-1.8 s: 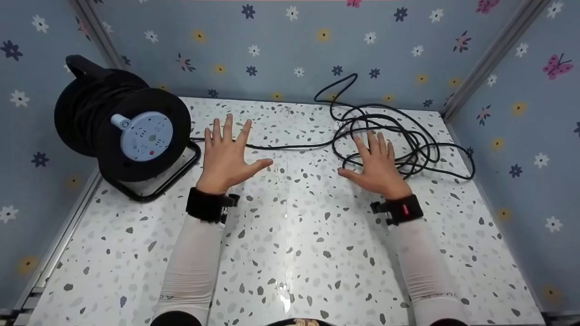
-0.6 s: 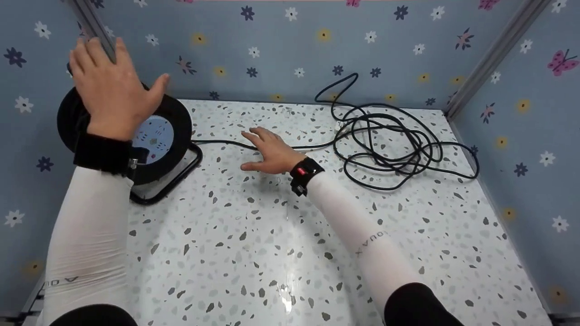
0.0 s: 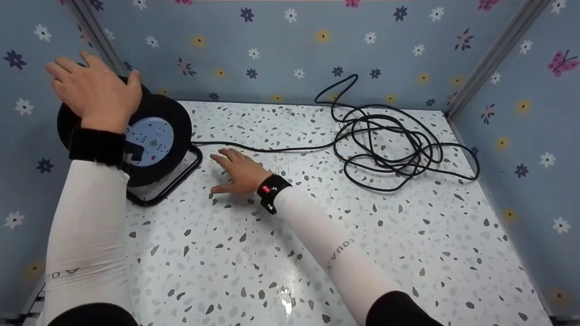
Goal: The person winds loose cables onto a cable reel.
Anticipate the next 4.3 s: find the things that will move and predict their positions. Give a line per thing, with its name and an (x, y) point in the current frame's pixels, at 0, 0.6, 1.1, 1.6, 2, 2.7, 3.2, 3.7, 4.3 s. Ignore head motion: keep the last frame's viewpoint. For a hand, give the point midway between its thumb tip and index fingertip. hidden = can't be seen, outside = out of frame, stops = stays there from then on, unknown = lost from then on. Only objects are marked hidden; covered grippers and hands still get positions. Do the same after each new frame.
black cable reel: (136, 132) (137, 130) (134, 132) (150, 136) (156, 139) (183, 146) (202, 151) (228, 152) (246, 152)
left hand: (99, 56) (88, 65) (88, 65) (113, 85) (114, 93) (152, 87) (174, 91) (207, 95) (231, 100)
right hand: (205, 168) (197, 173) (191, 180) (194, 188) (199, 185) (213, 204) (225, 207) (248, 208) (262, 208)

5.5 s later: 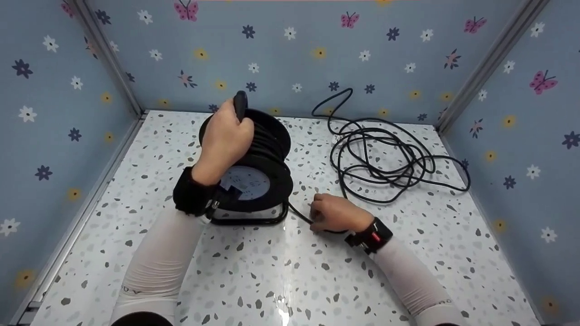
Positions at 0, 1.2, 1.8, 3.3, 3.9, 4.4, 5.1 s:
left hand: (236, 107) (241, 105) (180, 134) (235, 162) (274, 170) (287, 184) (289, 194)
right hand: (306, 220) (331, 178) (333, 177) (321, 185) (316, 189) (317, 188) (361, 180)

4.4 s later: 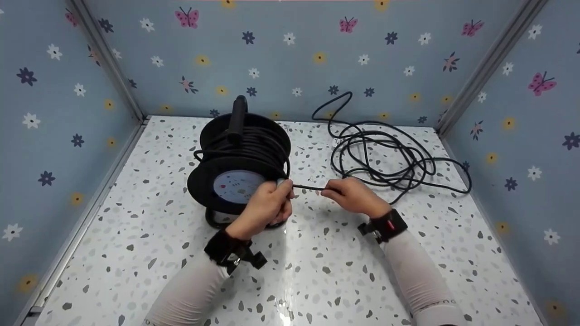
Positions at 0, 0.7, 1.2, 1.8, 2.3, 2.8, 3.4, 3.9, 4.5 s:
loose black power cable: (383, 159) (386, 159) (385, 156) (386, 156) (390, 157) (389, 160) (395, 166) stops
left hand: (287, 187) (289, 198) (290, 200) (283, 206) (284, 205) (285, 204) (285, 204) (281, 209) (257, 216)
right hand: (318, 191) (361, 183) (368, 175) (370, 171) (403, 131) (421, 143) (450, 139) (463, 135) (438, 153)

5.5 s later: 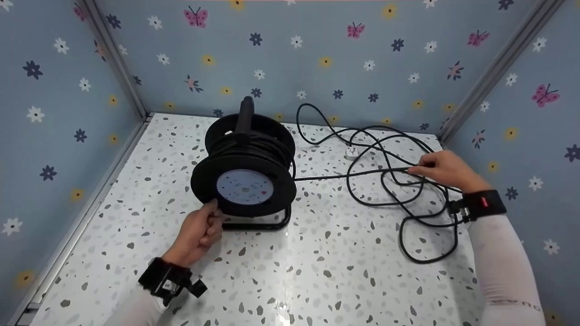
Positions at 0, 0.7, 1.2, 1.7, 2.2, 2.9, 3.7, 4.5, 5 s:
left hand: (212, 203) (202, 172) (233, 168) (259, 171) (269, 175) (290, 198) (280, 214) (250, 215) (248, 215)
right hand: (409, 170) (414, 165) (412, 165) (402, 165) (397, 166) (366, 174) (327, 183) (304, 189) (367, 180)

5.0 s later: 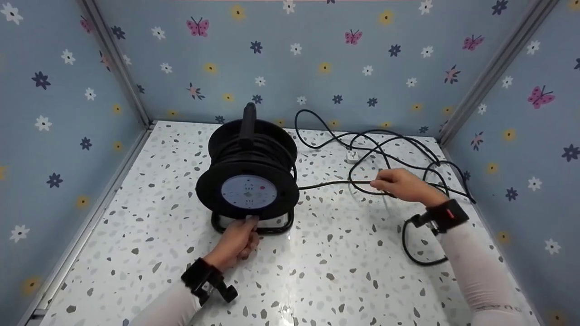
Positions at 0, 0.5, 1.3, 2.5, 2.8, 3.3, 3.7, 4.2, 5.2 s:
left hand: (251, 219) (253, 220) (254, 221) (250, 221) (249, 220) (234, 218) (223, 212) (208, 202) (215, 176)
right hand: (367, 183) (380, 172) (414, 160) (457, 148) (461, 131) (447, 141) (436, 148) (420, 158) (379, 174)

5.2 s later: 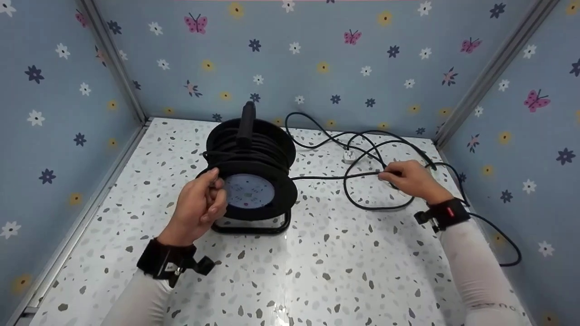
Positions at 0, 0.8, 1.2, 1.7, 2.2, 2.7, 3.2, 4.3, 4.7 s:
left hand: (211, 175) (248, 171) (264, 175) (285, 188) (288, 200) (285, 213) (275, 219) (271, 221) (269, 222)
right hand: (376, 175) (347, 183) (337, 186) (320, 190) (315, 193) (316, 197) (331, 195) unknown

